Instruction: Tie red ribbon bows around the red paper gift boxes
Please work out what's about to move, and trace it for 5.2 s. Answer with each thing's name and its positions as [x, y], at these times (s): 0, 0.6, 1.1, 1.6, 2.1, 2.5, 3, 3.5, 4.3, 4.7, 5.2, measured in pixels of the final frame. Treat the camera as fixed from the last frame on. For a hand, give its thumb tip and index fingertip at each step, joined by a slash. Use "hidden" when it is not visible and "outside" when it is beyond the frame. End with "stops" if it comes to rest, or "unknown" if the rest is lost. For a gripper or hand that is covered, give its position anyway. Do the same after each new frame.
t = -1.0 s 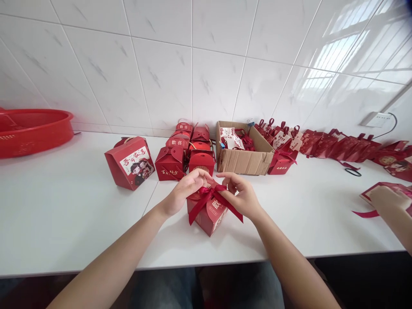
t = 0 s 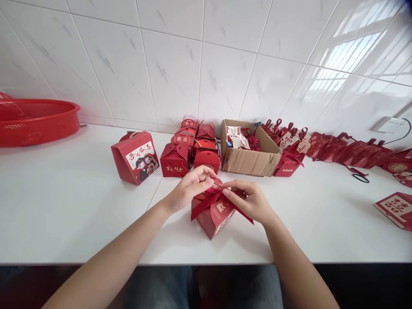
red gift box with gold lettering: [214, 212] [213, 214] [213, 215] [214, 218] [214, 217] [215, 218] [215, 224] [216, 226] stops
red satin ribbon: [216, 194] [214, 199] [213, 197] [213, 202] [213, 199] [216, 200] [215, 212] [218, 210] [224, 212] stops
left hand: [215, 180]/[215, 180] [217, 185]/[208, 179] [216, 183]/[214, 179] [219, 190]/[216, 167] [211, 181]/[217, 180] [213, 187]/[217, 181] [219, 192]/[214, 180] [219, 195]/[211, 185] [225, 211]/[218, 191] [227, 211]/[222, 203] [226, 216]/[217, 217]
right hand: [224, 192]/[218, 189] [221, 197]/[216, 197] [223, 194]/[218, 195] [219, 204]/[217, 210] [225, 194]/[218, 194] [223, 194]/[222, 199] [221, 210]/[221, 218] [224, 208]/[223, 213] [232, 190]/[229, 191] [233, 197]/[231, 194] [233, 190]/[229, 186]

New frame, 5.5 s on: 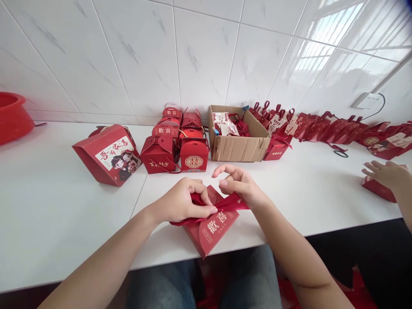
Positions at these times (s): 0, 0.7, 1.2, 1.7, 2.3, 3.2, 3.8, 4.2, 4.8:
red gift box with gold lettering: [210, 224] [209, 223] [212, 221] [300, 184] [298, 150] [290, 151] stops
red satin ribbon: [216, 207] [213, 200] [217, 202] [310, 172] [299, 141] [291, 140] stops
left hand: [217, 211]/[208, 213] [208, 177]/[208, 198] [207, 182]/[200, 200] [214, 185]/[214, 181] [207, 192]/[213, 180] [205, 196]/[214, 179] [211, 199]/[214, 183] [208, 197]/[213, 182] [209, 192]/[215, 185]
right hand: [219, 183]/[216, 179] [234, 181]/[228, 181] [210, 252]/[247, 194] [290, 189]/[318, 184] [286, 153]/[310, 150] [270, 156]/[301, 145] [288, 153]/[308, 145] [235, 145]/[228, 126] [237, 158]/[231, 160]

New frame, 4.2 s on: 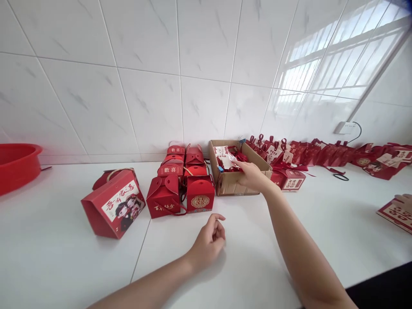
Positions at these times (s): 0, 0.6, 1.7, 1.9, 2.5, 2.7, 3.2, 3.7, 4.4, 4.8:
open cardboard box of ribbons: [238, 167] [241, 161] [242, 158] [242, 159] [244, 169] stops
short dark red strap: hidden hidden hidden [247, 160] [223, 232] [208, 236] [211, 248] [214, 255] [219, 245] [220, 243]
left hand: [222, 242]/[225, 223] [222, 235]/[228, 226] [244, 162]/[245, 166] [248, 156]/[249, 158] [236, 213]/[231, 214] [223, 217]/[218, 218] [226, 231]/[226, 236] [226, 235]/[223, 224] [221, 234]/[225, 239] [218, 233]/[220, 239]
right hand: [242, 179]/[233, 161] [246, 193]/[239, 194] [249, 198]/[241, 198] [249, 200]/[241, 199] [250, 187]/[244, 178] [240, 204]/[232, 196] [228, 233]/[224, 225] [230, 237]/[230, 236] [228, 239]/[228, 242] [226, 239]/[226, 240]

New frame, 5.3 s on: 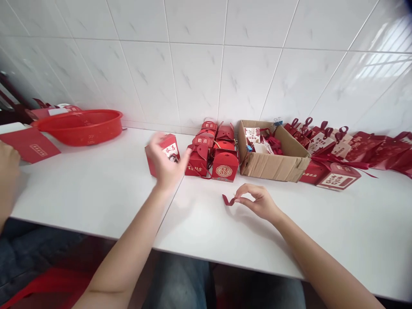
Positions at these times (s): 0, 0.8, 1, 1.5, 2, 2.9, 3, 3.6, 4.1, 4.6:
red gift box with couple picture: [163, 154] [236, 187] [235, 188] [239, 191] [240, 194] [241, 195] [241, 195] [236, 198] [241, 193] [239, 193]
short dark red strap: [229, 202] [242, 193] [240, 189] [235, 191] [233, 189] [231, 192] [231, 192] [231, 183] [235, 193] [232, 197]
left hand: [189, 155]/[167, 137] [233, 180]/[226, 155] [234, 177]/[228, 174] [237, 180]/[234, 182] [239, 191]/[237, 190] [222, 198]/[222, 200] [219, 198]/[220, 199] [230, 170]/[227, 166] [238, 190]/[240, 189] [239, 198]/[240, 200]
right hand: [236, 199]/[236, 200] [250, 188]/[254, 189] [248, 184]/[252, 185] [242, 188]/[245, 188] [245, 189]/[255, 185] [250, 187]/[258, 187] [251, 187]/[259, 187] [243, 201]/[252, 201] [244, 204]/[251, 205] [241, 207]/[247, 208]

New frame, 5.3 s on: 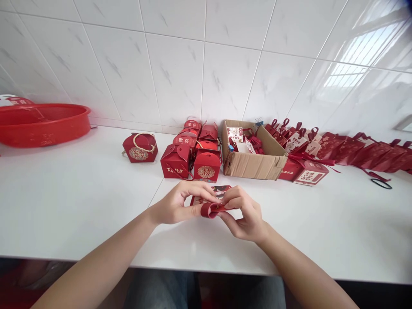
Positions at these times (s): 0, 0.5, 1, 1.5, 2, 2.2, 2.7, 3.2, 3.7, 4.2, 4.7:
red gift box with couple picture: [214, 198] [214, 197] [216, 198] [217, 201] [217, 205] [215, 211] [217, 195] [218, 195] [216, 193] [213, 191] [211, 191]
short dark red strap: [209, 209] [210, 210] [210, 202] [211, 201] [211, 206] [212, 199] [210, 205] [211, 205] [211, 203] [206, 203] [209, 200]
left hand: [213, 210]/[222, 206] [212, 212]/[223, 204] [214, 200]/[220, 200] [214, 200]/[219, 201] [212, 211]/[222, 205] [213, 204]/[222, 200] [210, 200]/[220, 204] [211, 201]/[220, 205] [214, 203]/[212, 198] [213, 205]/[203, 192] [214, 205]/[208, 187]
right hand: [220, 212]/[224, 213] [222, 209]/[225, 210] [223, 207]/[223, 206] [222, 208]/[221, 204] [223, 208]/[225, 198] [223, 204]/[225, 195] [222, 204]/[221, 198] [223, 204]/[221, 201] [223, 202]/[222, 200] [220, 203]/[217, 200] [221, 199]/[214, 198]

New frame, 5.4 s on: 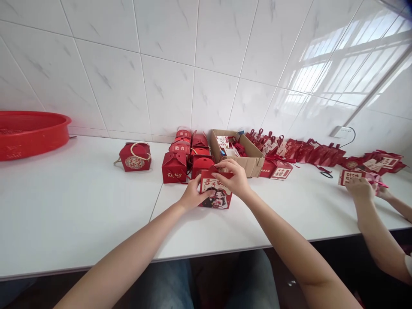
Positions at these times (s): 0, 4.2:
left hand: [215, 190]/[210, 180] [188, 175]/[192, 169]

